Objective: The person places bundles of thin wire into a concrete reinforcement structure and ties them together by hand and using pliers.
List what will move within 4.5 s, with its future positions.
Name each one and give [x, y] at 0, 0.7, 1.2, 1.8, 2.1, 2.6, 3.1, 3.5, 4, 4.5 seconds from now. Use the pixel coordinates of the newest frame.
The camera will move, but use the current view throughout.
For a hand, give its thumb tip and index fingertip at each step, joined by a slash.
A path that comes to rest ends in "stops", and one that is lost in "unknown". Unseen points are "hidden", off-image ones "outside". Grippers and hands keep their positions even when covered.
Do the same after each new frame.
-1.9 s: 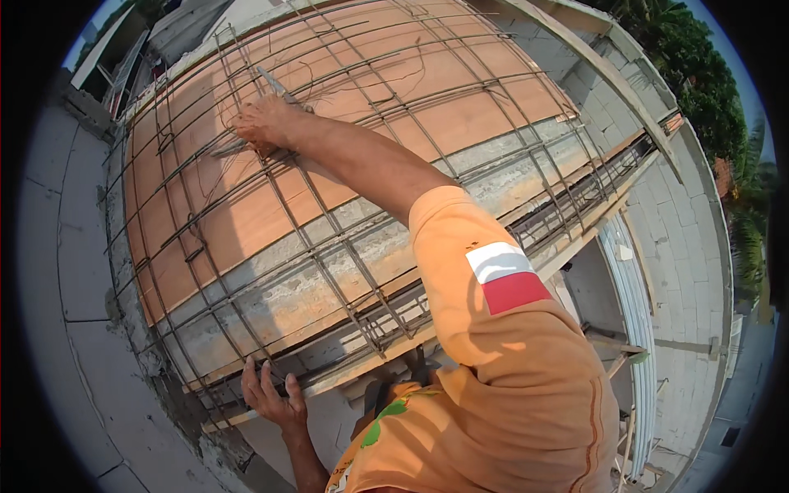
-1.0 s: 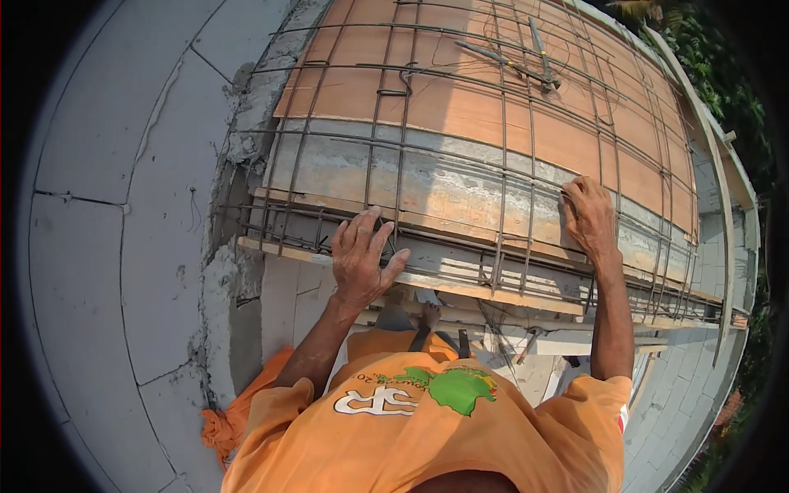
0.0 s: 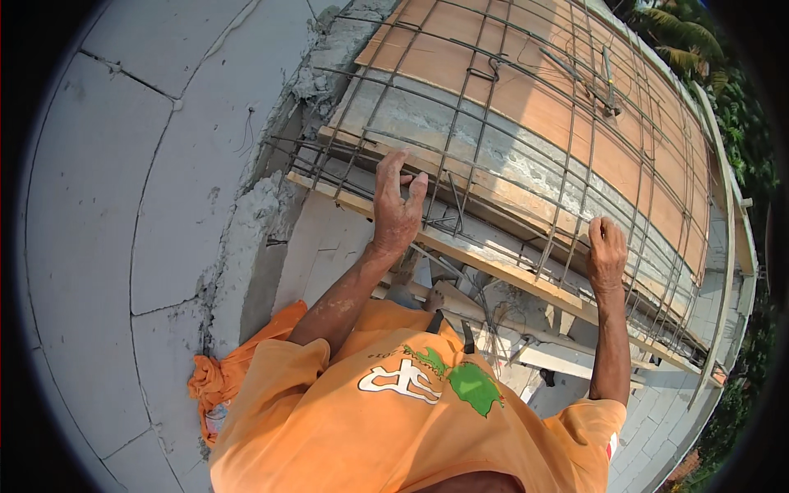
short steel rebar rod: [573, 222] [523, 199] [531, 208] [548, 217] [575, 217] [585, 239] [547, 205] [542, 197] [536, 197] [533, 209]
left hand: [422, 174]/[407, 147] [389, 135]/[381, 119] [382, 132]/[373, 123] [383, 132]/[373, 122] [391, 127]/[384, 119] [441, 160]/[433, 150] [457, 172]/[451, 154] [460, 176]/[459, 162] [456, 170]/[458, 159] [463, 172]/[463, 161]
right hand: [598, 230]/[597, 218] [546, 218]/[545, 209] [540, 217]/[543, 207] [599, 256]/[602, 240] [619, 253]/[622, 239] [629, 274]/[635, 262] [630, 250]/[633, 234] [615, 211]/[620, 195] [599, 226]/[602, 212] [594, 250]/[597, 235]

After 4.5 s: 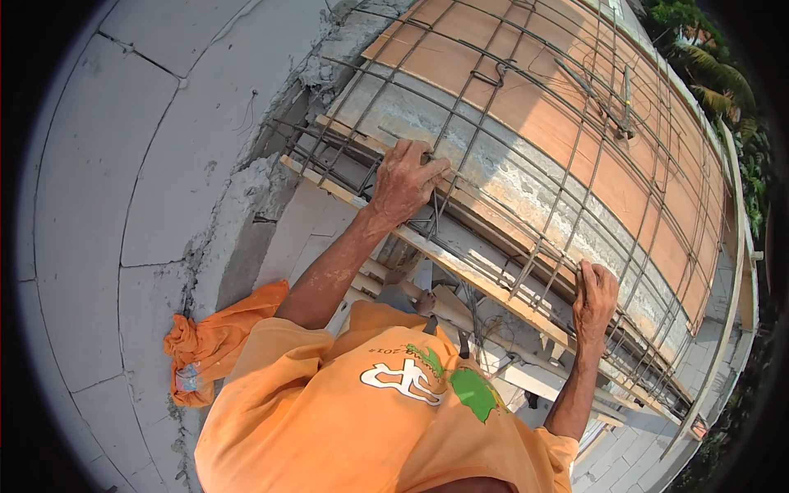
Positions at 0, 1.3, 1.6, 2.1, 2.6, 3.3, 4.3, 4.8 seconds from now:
short steel rebar rod: [518, 221] [570, 260] [576, 265] [576, 265] [576, 265] [576, 265] [576, 265] hidden
left hand: [445, 174]/[446, 162] [426, 164]/[425, 148] [429, 161]/[429, 144] [427, 156]/[426, 134] [463, 173]/[472, 152] [483, 192]/[486, 184] [498, 218]/[513, 200] [463, 336]/[469, 325]
right hand: [580, 273]/[584, 258] [595, 293]/[604, 282] [619, 366]/[628, 361] [524, 414]/[528, 413] [483, 386]/[489, 385] [514, 374]/[520, 371] [447, 388]/[453, 385] [429, 342]/[436, 342]

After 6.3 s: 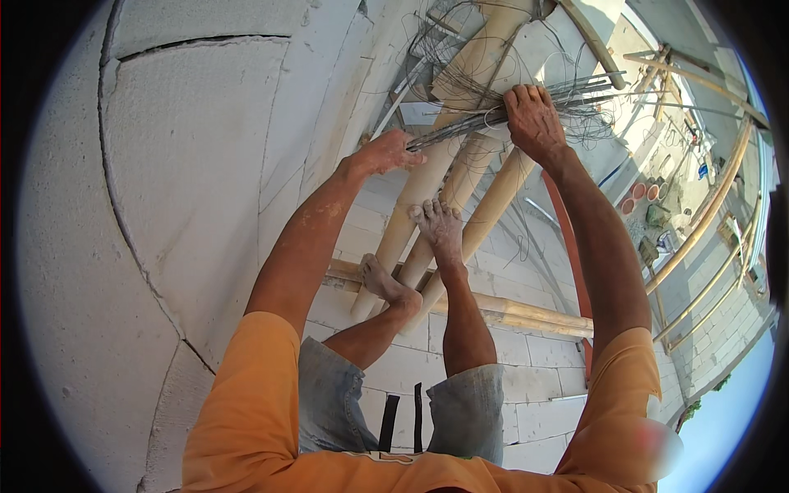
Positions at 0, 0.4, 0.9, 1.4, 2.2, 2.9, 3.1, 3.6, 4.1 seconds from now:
bundle of short steel rods: [487, 118] [487, 125] [486, 129] [487, 127] [501, 144] [499, 156] [494, 164] [480, 201] [496, 283]
bundle of thin tie wire: [499, 96] [498, 77] [493, 83] [505, 86] [505, 86] [492, 85] [489, 81] [474, 93] [501, 131]
left hand: [428, 159]/[413, 150] [425, 167]/[416, 153] [426, 168]/[419, 158] [430, 164]/[420, 159] [439, 193]/[427, 191] [460, 50]/[421, 72] [460, 53]/[437, 66] [426, 38]/[413, 27] [466, 40]/outside
right hand: [519, 108]/[512, 97] [522, 89]/[518, 76] [512, 96]/[508, 74] [521, 89]/[522, 49] [496, 129]/[487, 140] [490, 134]/[498, 141] [490, 139]/[497, 147] [469, 174]/[472, 179] [487, 236]/[483, 237]

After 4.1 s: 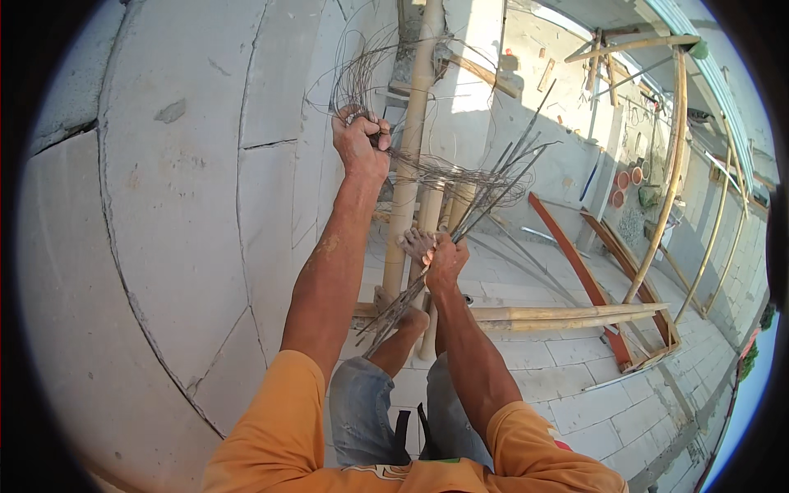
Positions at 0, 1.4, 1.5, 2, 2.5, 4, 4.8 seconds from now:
bundle of short steel rods: [446, 250] [575, 341] [597, 363] hidden hidden hidden hidden
right hand: [442, 230]/[440, 232] [569, 320]/[576, 323] [603, 333]/[607, 338] unknown

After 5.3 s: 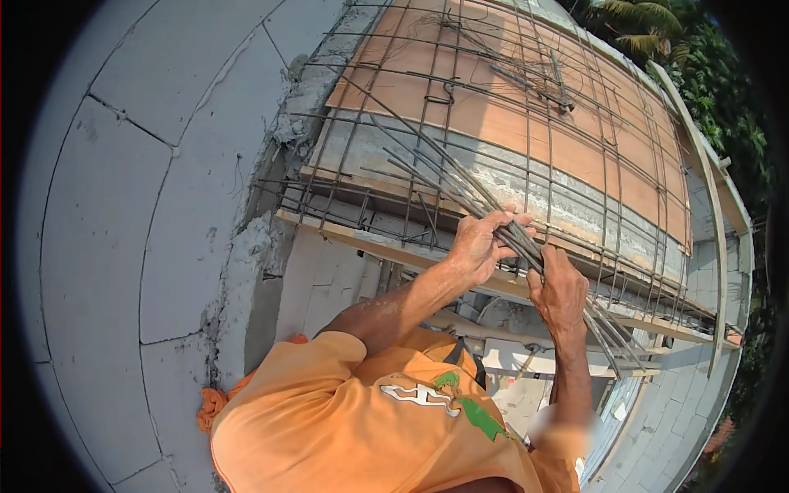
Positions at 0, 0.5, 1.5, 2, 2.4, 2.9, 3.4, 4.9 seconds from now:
bundle of short steel rods: [512, 234] [514, 239] [528, 256] [541, 255] [546, 267] [548, 284] [542, 290] [516, 302]
short steel rebar rod: hidden hidden hidden hidden [625, 240] [680, 233] [667, 234] [679, 215]
left hand: [507, 212]/[511, 205] [505, 216]/[504, 204] [496, 216]/[499, 203] [521, 224]/[517, 207] [522, 220]/[520, 213] [513, 235]/[512, 231] [515, 251]/[516, 248] [454, 271]/[457, 268]
right hand: [534, 269]/[545, 253] [536, 258]/[547, 243] [528, 256]/[548, 254] [555, 245]/[559, 255] [598, 219]/[600, 216] [660, 217]/[660, 212] [649, 221]/[646, 219] [690, 211]/[687, 208]

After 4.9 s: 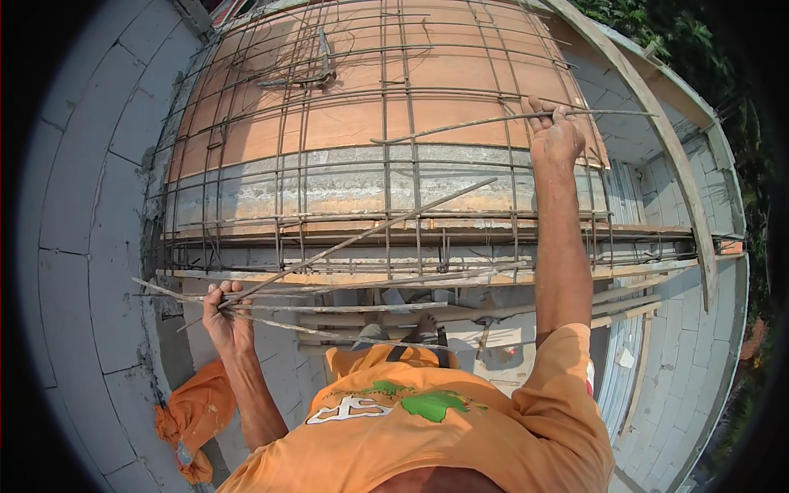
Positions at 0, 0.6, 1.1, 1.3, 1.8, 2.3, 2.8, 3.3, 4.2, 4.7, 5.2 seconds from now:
bundle of short steel rods: [308, 298] [307, 284] [298, 287] [287, 281] [290, 277] [305, 264] [315, 270] [346, 274] [313, 301] [330, 288] [329, 295]
short steel rebar rod: [518, 117] [496, 146] [491, 146] [489, 148] [503, 149] [501, 148] [503, 152] [506, 150] [476, 148] [485, 153] [481, 157]
left hand: [215, 288]/[215, 285] [217, 277]/[216, 274] [214, 273]/[211, 270] [210, 267]/[207, 264] [214, 255]/[216, 253] [214, 248]/[216, 246] [221, 251]/[225, 251] [251, 253]/[247, 248] [262, 271]/[257, 267] [297, 261]/[295, 259] [291, 263]/[292, 263]
right hand: [560, 105]/[555, 104] [521, 138]/[516, 139] [523, 138]/[519, 142] [524, 138]/[520, 142] [523, 140]/[523, 140] [503, 146]/[498, 142] [486, 150]/[486, 151] [605, 120]/[593, 113] [602, 138]/[581, 145] [600, 142]/[584, 144] [604, 152]/[598, 149]

